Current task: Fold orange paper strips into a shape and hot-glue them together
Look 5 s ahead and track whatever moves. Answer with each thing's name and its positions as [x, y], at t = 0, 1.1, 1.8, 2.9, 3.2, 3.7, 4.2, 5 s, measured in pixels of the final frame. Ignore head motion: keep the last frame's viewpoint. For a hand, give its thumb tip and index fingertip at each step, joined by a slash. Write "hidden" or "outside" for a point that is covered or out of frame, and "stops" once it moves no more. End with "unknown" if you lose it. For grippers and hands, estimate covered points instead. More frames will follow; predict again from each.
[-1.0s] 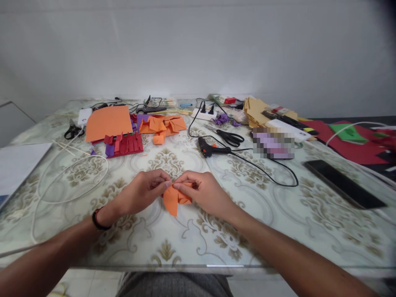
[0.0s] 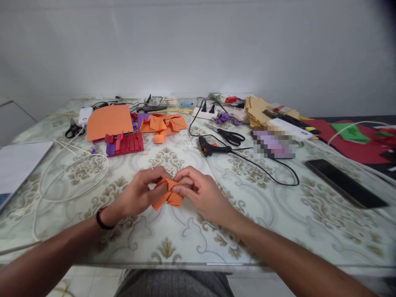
folded orange paper piece: [169, 193] [178, 199] [178, 199] [174, 198] [171, 205] [173, 171] [171, 180] [171, 192]
left hand: [171, 183]/[172, 189] [168, 191]/[174, 194] [167, 191]/[175, 192] [172, 184]/[170, 188] [172, 189]/[169, 195] [172, 176]/[169, 179] [175, 188]/[176, 185] [172, 180]/[171, 182]
right hand: [171, 187]/[175, 183] [178, 187]/[177, 180] [178, 183]/[177, 187] [174, 186]/[175, 193] [173, 191]/[176, 200] [177, 181]/[177, 174] [174, 190]/[178, 191] [176, 192]/[188, 197]

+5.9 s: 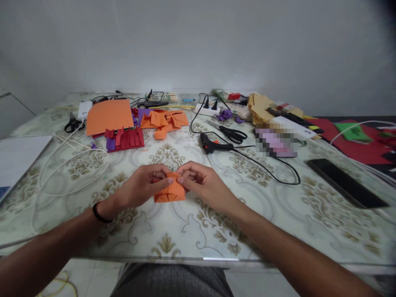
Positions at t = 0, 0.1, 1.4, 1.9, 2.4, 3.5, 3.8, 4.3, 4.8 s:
left hand: [174, 181]/[173, 181] [172, 180]/[173, 176] [172, 184]/[175, 180] [172, 184]/[170, 189] [174, 190]/[168, 195] [175, 185]/[171, 190] [173, 182]/[154, 188] [170, 182]/[152, 186] [172, 182]/[169, 189]
right hand: [176, 179]/[175, 177] [179, 178]/[176, 177] [176, 183]/[179, 188] [176, 186]/[178, 189] [176, 187]/[178, 193] [175, 184]/[175, 173] [175, 183]/[179, 190] [177, 179]/[179, 192] [175, 181]/[183, 193]

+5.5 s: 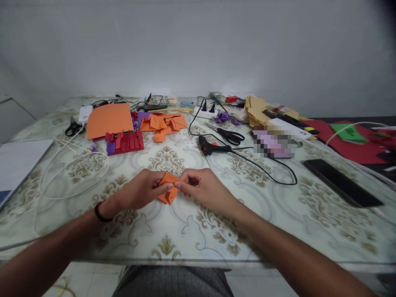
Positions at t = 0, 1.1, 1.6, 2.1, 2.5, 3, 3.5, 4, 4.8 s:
folded orange paper piece: [169, 187] [169, 184] [170, 183] [168, 182] [166, 180] [170, 184] [170, 191] stops
left hand: [171, 185]/[157, 191] [172, 181]/[171, 189] [176, 185]/[171, 193] [172, 182]/[166, 188] [172, 180]/[167, 185] [171, 186]/[166, 190] [171, 190]/[158, 195] [171, 189]/[164, 195] [170, 188]/[159, 195]
right hand: [175, 184]/[180, 191] [172, 189]/[177, 198] [175, 189]/[186, 191] [172, 188]/[183, 200] [174, 182]/[186, 194] [176, 186]/[185, 194] [178, 182]/[181, 190] [176, 184]/[176, 187] [178, 185]/[178, 187]

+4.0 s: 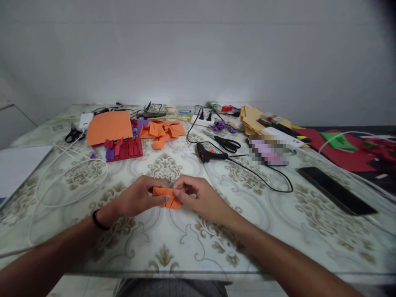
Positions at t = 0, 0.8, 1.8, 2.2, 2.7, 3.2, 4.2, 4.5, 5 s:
folded orange paper piece: [168, 197] [168, 197] [167, 188] [171, 183] [173, 184] [174, 183] [179, 179] [179, 179] [168, 181]
left hand: [169, 197]/[162, 203] [169, 196]/[157, 203] [170, 191]/[170, 193] [175, 197]/[173, 191] [170, 205]/[168, 204] [170, 200]/[172, 198] [168, 191]/[164, 192] [169, 193]/[166, 191] [169, 195]/[169, 194]
right hand: [174, 192]/[174, 195] [176, 192]/[177, 195] [178, 202]/[180, 200] [178, 203]/[178, 203] [176, 201]/[176, 199] [179, 200]/[174, 196] [180, 193]/[178, 191] [179, 193]/[178, 191] [173, 191]/[171, 191]

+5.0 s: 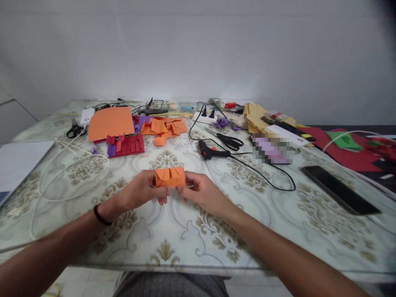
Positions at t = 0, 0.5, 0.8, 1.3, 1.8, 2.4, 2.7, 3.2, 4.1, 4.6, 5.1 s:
folded orange paper piece: [170, 177] [165, 179] [163, 178] [168, 177] [171, 191] [168, 196] [168, 194] [172, 199] [166, 189] stops
left hand: [171, 191]/[171, 191] [166, 195]/[166, 198] [164, 192]/[162, 197] [165, 190]/[165, 192] [175, 187]/[174, 189] [172, 189]/[168, 195] [170, 187]/[166, 192] [175, 195]/[171, 196] [175, 189]/[173, 178] [174, 193]/[173, 177] [174, 192]/[170, 179]
right hand: [176, 187]/[173, 187] [177, 193]/[180, 193] [180, 190]/[182, 189] [174, 191]/[174, 188] [176, 182]/[180, 186] [180, 192]/[182, 193] [184, 189]/[185, 189] [180, 196]/[181, 196] [176, 190]/[177, 192] [178, 196]/[179, 195] [177, 198]/[178, 197]

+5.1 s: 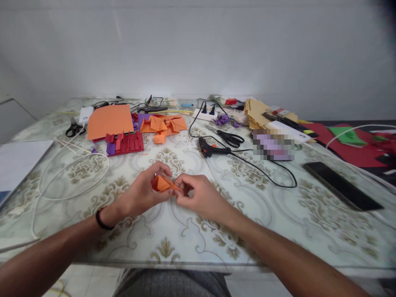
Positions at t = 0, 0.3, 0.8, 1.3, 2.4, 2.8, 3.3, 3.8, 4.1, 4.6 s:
folded orange paper piece: [165, 185] [162, 181] [162, 180] [170, 184] [174, 195] [175, 198] [173, 194] [171, 199] [170, 201] [170, 194]
black hot glue gun: [209, 149] [209, 149] [209, 149] [209, 149] [209, 149] [209, 149] [209, 149] [209, 149] [208, 150] [223, 141]
left hand: [174, 190]/[169, 177] [170, 186]/[165, 174] [168, 185]/[165, 175] [171, 178]/[169, 184] [171, 189]/[170, 191] [171, 191]/[171, 194] [168, 185]/[165, 186] [166, 190]/[171, 186] [166, 191]/[172, 191] [168, 181]/[170, 183]
right hand: [177, 196]/[178, 195] [181, 194]/[181, 192] [182, 192]/[182, 191] [177, 183]/[177, 183] [176, 192]/[176, 192] [178, 193]/[178, 194] [179, 188]/[180, 190] [214, 153]/[208, 146] [212, 155]/[209, 146] [211, 142]/[214, 150]

